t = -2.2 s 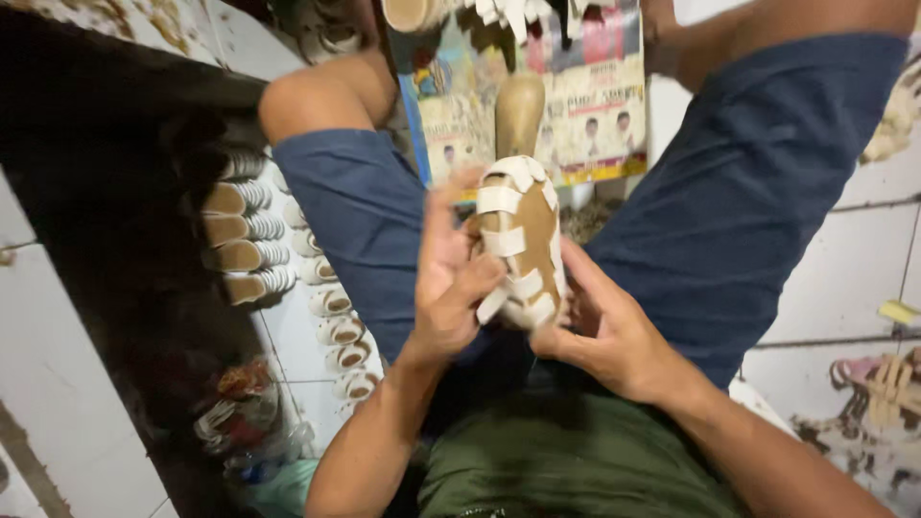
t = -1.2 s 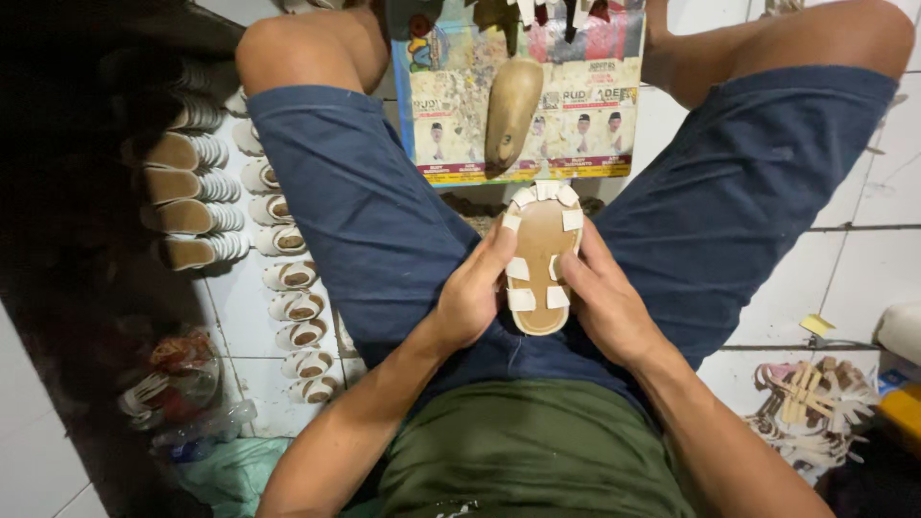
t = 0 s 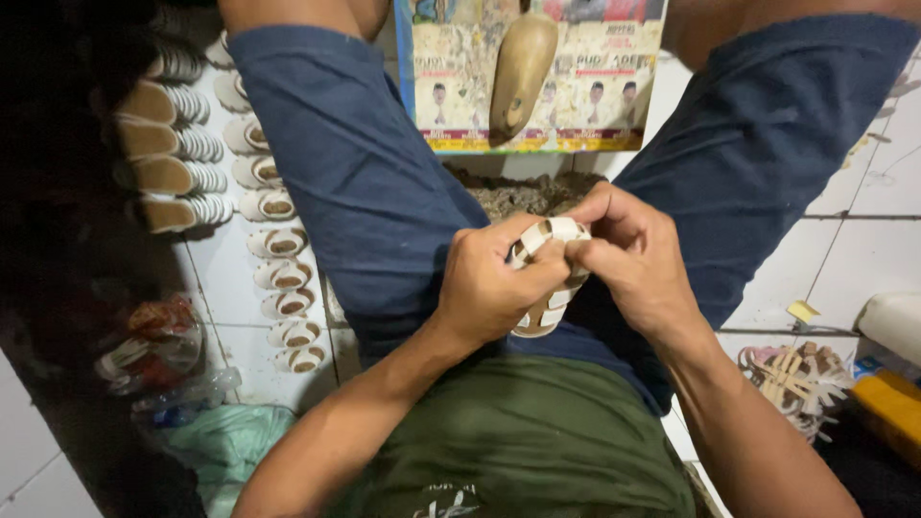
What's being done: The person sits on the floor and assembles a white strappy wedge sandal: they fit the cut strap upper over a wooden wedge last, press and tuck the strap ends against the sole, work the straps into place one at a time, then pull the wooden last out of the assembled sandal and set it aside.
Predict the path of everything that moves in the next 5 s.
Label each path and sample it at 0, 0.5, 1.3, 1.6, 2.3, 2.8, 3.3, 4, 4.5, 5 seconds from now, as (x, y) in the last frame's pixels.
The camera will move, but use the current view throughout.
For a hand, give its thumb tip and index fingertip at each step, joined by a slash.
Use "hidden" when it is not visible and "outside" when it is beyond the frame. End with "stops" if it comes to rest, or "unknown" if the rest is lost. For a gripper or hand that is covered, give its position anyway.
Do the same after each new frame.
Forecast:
white strappy sandal on a wooden last: (544, 276) (523, 129) (623, 196) (590, 185) (573, 162) (402, 128) (275, 158) (335, 223) hidden hidden
wooden shoe last: (522, 76) (522, 76) (522, 76) (522, 76) (522, 76) (522, 76) (522, 76) (522, 67) (521, 61) (657, 156)
left hand: (558, 247)/(553, 242) (433, 33)/(545, 7) (597, 252)/(599, 171) (561, 229)/(557, 174) (563, 254)/(559, 177) (425, 169)/(361, 77) (270, 171)/(257, 147) (341, 218)/(330, 232) (286, 172)/(268, 174) outside
right hand: (574, 243)/(566, 229) (565, 262)/(602, 204) (619, 140)/(581, 131) (600, 133)/(568, 125) (595, 88)/(561, 88) (486, 78)/(470, 27) (699, 31)/(685, 23) (682, 118)/(688, 102) (471, 76)/outside (717, 147)/(627, 133)

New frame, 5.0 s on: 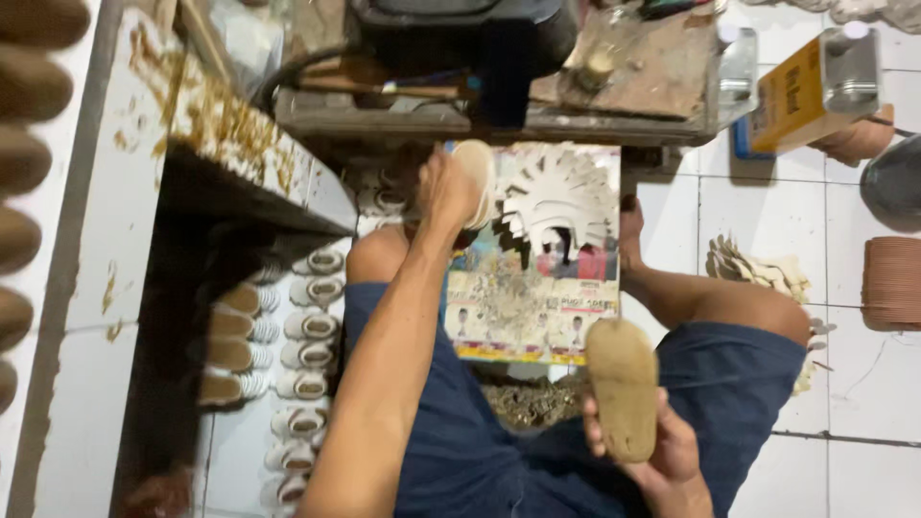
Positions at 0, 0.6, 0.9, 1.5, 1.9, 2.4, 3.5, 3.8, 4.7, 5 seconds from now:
wooden shoe last: (623, 388) (600, 343) (548, 283) (565, 312) (568, 317) (509, 300) (550, 226) (586, 295) (546, 358) (558, 444)
tan insole with white rim: (473, 178) (465, 186) (512, 267) (536, 292) (539, 302) hidden hidden (558, 265) hidden hidden
white fan-shaped strap upper: (555, 201) (555, 201) (555, 201) (555, 201) (555, 201) (555, 201) (662, 231) (673, 289) (566, 348) (554, 394)
left hand: (477, 165)/(450, 140) (474, 182)/(468, 174) (513, 290)/(503, 259) (596, 379)/(538, 249) (595, 387)/(540, 261) (527, 327)/(493, 252) (573, 249)/(533, 179) (620, 380)/(569, 225) (574, 397)/(545, 293) (573, 487)/(556, 363)
right hand: (659, 391)/(596, 373) (634, 357)/(605, 322) (559, 327)/(582, 281) (578, 371)/(613, 328) (577, 370)/(611, 331) (571, 263)/(581, 236) (651, 265)/(645, 237) (588, 346)/(634, 310) (627, 378)/(623, 349) (573, 422)/(611, 365)

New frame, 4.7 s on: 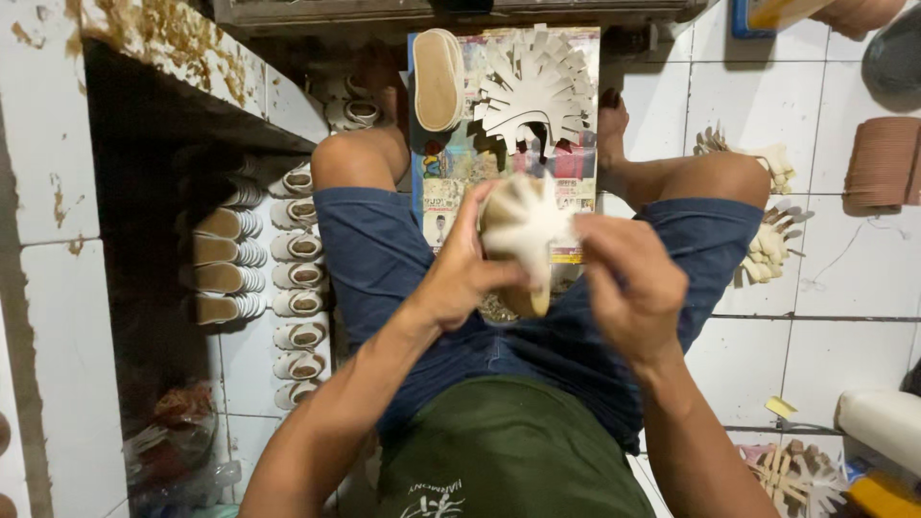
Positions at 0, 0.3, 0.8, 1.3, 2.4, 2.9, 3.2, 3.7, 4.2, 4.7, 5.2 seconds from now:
wooden shoe last: (515, 245) (526, 320) (518, 391) (499, 426) (499, 433) (497, 437) (495, 437) (493, 441) (478, 463) (474, 470) (456, 473)
white fan-shaped strap upper: (535, 235) (522, 276) (513, 358) (492, 391) (499, 386) (498, 387) (495, 387) (494, 395) (459, 425) (451, 426) (425, 437)
left hand: (536, 273)/(509, 177) (534, 350)/(521, 245) (515, 455)/(527, 353) (495, 484)/(491, 345) (486, 402)/(493, 360) (493, 410)/(492, 362) (489, 409)/(489, 365) (488, 420)/(487, 372) (453, 446)/(446, 386) (435, 448)/(430, 391) (412, 461)/(426, 404)
right hand: (587, 252)/(582, 223) (534, 295)/(570, 239) (533, 366)/(519, 322) (514, 402)/(503, 360) (515, 412)/(502, 371) (515, 410)/(506, 356) (514, 411)/(500, 364) (508, 420)/(492, 367) (507, 435)/(500, 427) (504, 422)/(493, 430) (475, 434)/(472, 435)

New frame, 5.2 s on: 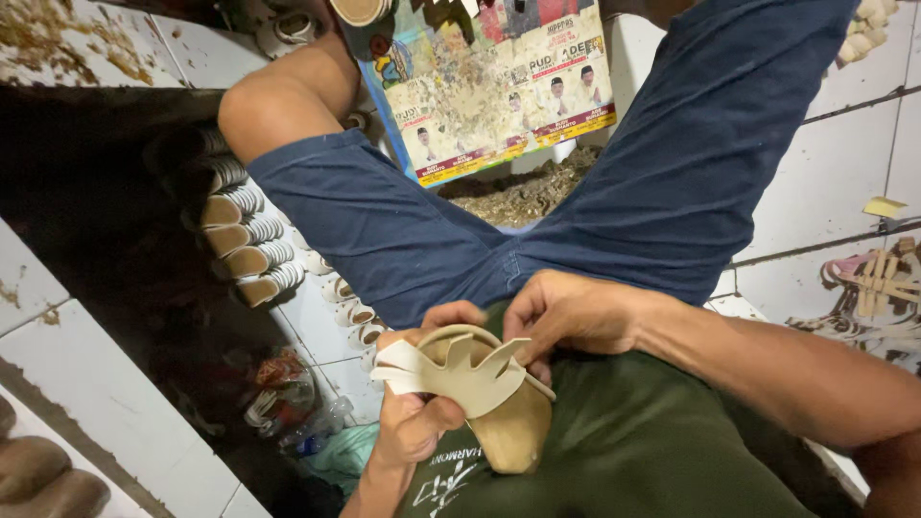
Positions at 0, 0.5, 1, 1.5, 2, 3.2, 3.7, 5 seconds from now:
wooden shoe last: (504, 410) (505, 418) (536, 384) (592, 368) (596, 370) (611, 369) (618, 394) (521, 401)
tan insole with white rim: (497, 353) (494, 357) (538, 318) (585, 277) (582, 277) (601, 289) (625, 319) hidden
white fan-shaped strap upper: (463, 380) (465, 391) (527, 331) (587, 327) (591, 320) (596, 336) (614, 370) (543, 355)
left hand: (452, 415)/(456, 346) (467, 429)/(459, 347) (508, 378)/(505, 302) (530, 349)/(529, 339) (519, 324)/(538, 321) (534, 334)/(547, 334) (559, 369)/(554, 288) (529, 375)/(514, 324)
right hand: (518, 358)/(516, 359) (517, 360)/(475, 329) (547, 353)/(518, 304) (622, 333)/(591, 276) (632, 318)/(585, 261) (669, 317)/(627, 287) (675, 367)/(631, 295) (529, 287)/(539, 289)

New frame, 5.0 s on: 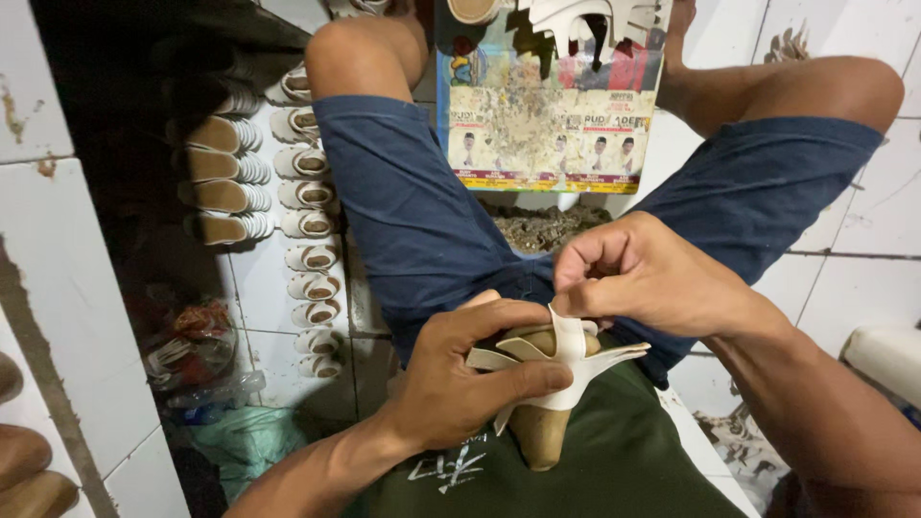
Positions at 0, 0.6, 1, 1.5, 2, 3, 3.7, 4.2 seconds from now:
wooden shoe last: (543, 403) (541, 407) (542, 411) (542, 411) (550, 422) (514, 391) (524, 396) (532, 400)
white fan-shaped strap upper: (567, 368) (562, 376) (566, 379) (568, 392) (576, 434) (499, 370) (525, 372) (540, 375)
left hand: (558, 382)/(552, 333) (549, 389)/(548, 332) (554, 395)/(552, 339) (563, 405)/(550, 343) (557, 464)/(555, 392) (483, 369)/(482, 319) (518, 371)/(517, 319) (529, 383)/(529, 325)
right hand: (565, 306)/(573, 311) (582, 321)/(579, 290) (590, 335)/(577, 317) (607, 364)/(581, 347) (610, 437)/(586, 399) (549, 325)/(543, 329) (579, 331)/(542, 287) (580, 322)/(577, 332)

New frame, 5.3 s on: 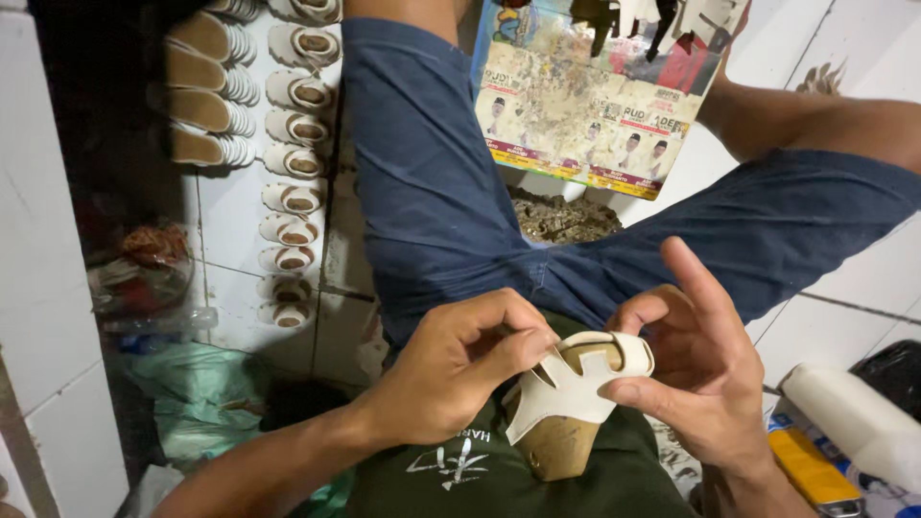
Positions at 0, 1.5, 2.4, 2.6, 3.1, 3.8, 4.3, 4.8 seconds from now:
wooden shoe last: (568, 413) (568, 417) (599, 182) (600, 170) (565, 119) (576, 111) (583, 105) (583, 105)
tan insole with white rim: (576, 345) hidden (624, 181) (626, 169) hidden hidden hidden hidden
white fan-shaped strap upper: (578, 390) (572, 387) (635, 128) (638, 119) (604, 101) (609, 100) stops
white heel strap piece: hidden hidden hidden hidden hidden (661, 259) (878, 261) (632, 202)
left hand: (538, 356)/(540, 353) (573, 331)/(606, 301) (618, 80)/(663, 92) (622, 72)/(661, 70) (601, 139)/(595, 77) (485, 143)/(473, 109) (681, 138)/(680, 122) (644, 205)/(667, 213)
right hand: (616, 393)/(675, 248) (606, 403)/(653, 249) (644, 185)/(583, 174) (652, 172)/(593, 151) (757, 263)/(778, 241) (639, 238)/(638, 254) (856, 288)/(864, 271) (691, 262)/(707, 230)

